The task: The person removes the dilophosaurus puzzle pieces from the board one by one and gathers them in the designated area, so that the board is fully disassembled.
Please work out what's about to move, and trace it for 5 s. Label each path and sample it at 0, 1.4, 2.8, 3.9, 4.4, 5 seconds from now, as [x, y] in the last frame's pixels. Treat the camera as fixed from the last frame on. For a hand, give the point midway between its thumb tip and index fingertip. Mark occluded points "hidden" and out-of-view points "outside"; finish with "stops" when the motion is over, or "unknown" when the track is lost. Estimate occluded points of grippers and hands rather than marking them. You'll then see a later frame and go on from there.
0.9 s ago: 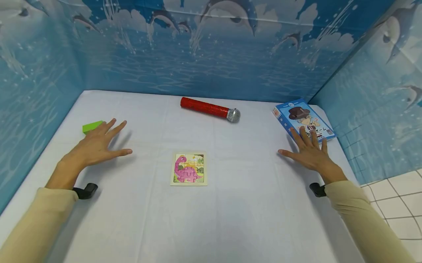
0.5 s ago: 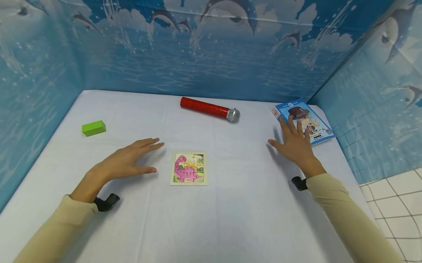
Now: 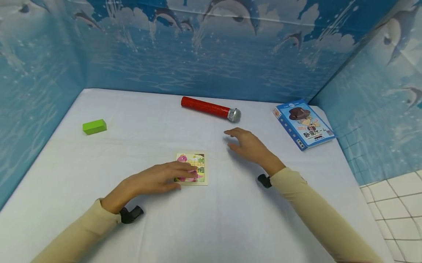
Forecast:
puzzle piece with pink dinosaur head: [181, 159] [181, 159] [182, 158] [223, 154] [223, 156] hidden
left hand: [194, 182] [180, 181] stops
right hand: [232, 139] [187, 157] [187, 154] [231, 149] [224, 149] [195, 157]

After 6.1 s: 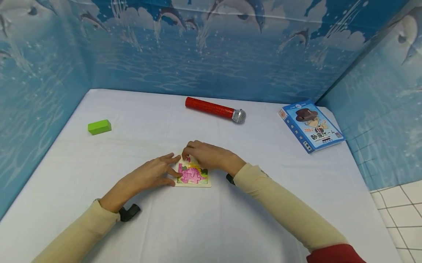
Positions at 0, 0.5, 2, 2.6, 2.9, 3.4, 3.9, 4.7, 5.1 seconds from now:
cream puzzle piece with pink snout: [189, 159] [190, 159] [191, 158] [228, 156] [243, 155] [242, 156] [243, 156] stops
right hand: [196, 162] [195, 159] [197, 156] [234, 151] [250, 151] [251, 153] [227, 153] [209, 161] [209, 162]

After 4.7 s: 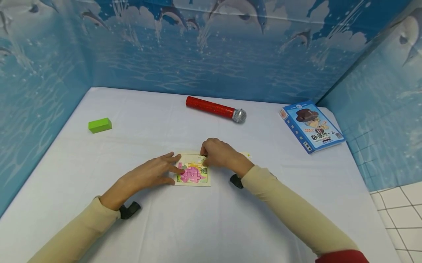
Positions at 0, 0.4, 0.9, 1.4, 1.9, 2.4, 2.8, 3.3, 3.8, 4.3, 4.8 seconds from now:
corner puzzle piece with green leaves: [202, 159] [203, 159] [202, 159] [203, 157] [232, 157] [260, 157] stops
right hand: [209, 160] [209, 161] [208, 159] [208, 158] [235, 151] [265, 152] [264, 153] [217, 158] [192, 166] [190, 167] [190, 163]

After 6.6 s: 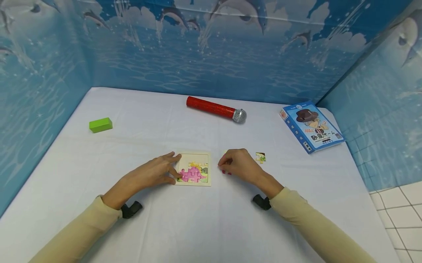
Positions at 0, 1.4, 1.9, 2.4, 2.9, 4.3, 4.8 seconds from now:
pink and yellow puzzle piece: [194, 169] [195, 167] [214, 168] [247, 171] [250, 171] stops
right hand: [226, 166] [203, 163] [221, 160] [253, 164] [255, 164] [211, 165] [206, 171]

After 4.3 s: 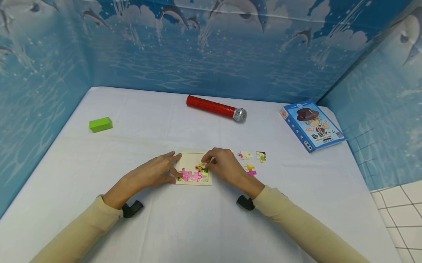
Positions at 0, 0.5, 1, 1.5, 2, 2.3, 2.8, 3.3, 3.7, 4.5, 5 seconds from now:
yellow and green puzzle piece: [202, 168] [203, 168] [202, 168] [218, 162] [264, 170] stops
pink and green corner puzzle piece: [183, 177] [183, 177] [183, 177] [183, 177] [183, 177] [183, 177] [183, 177] [183, 177] [182, 176] [182, 175] [217, 185]
right hand: [211, 164] [207, 170] [206, 169] [221, 165] [270, 167] [271, 167] [245, 166] [194, 173] [193, 173] [190, 171] [223, 178]

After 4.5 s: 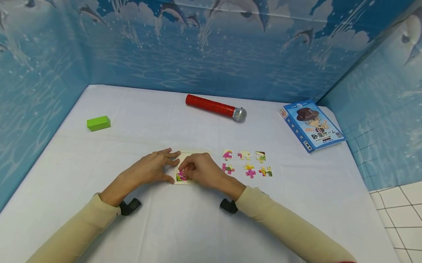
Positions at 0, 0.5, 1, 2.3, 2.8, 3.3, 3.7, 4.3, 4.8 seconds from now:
pink and green corner puzzle piece: [181, 176] [217, 186] [225, 187] hidden hidden [224, 188] [224, 188] [224, 188] hidden
pink dinosaur belly puzzle piece: [193, 177] [193, 177] [193, 177] [192, 177] [192, 178] [232, 184] [242, 188] [237, 191] hidden
right hand: [189, 171] [223, 179] [232, 183] [201, 175] [202, 175] [241, 178] [251, 182] [228, 175] [208, 173]

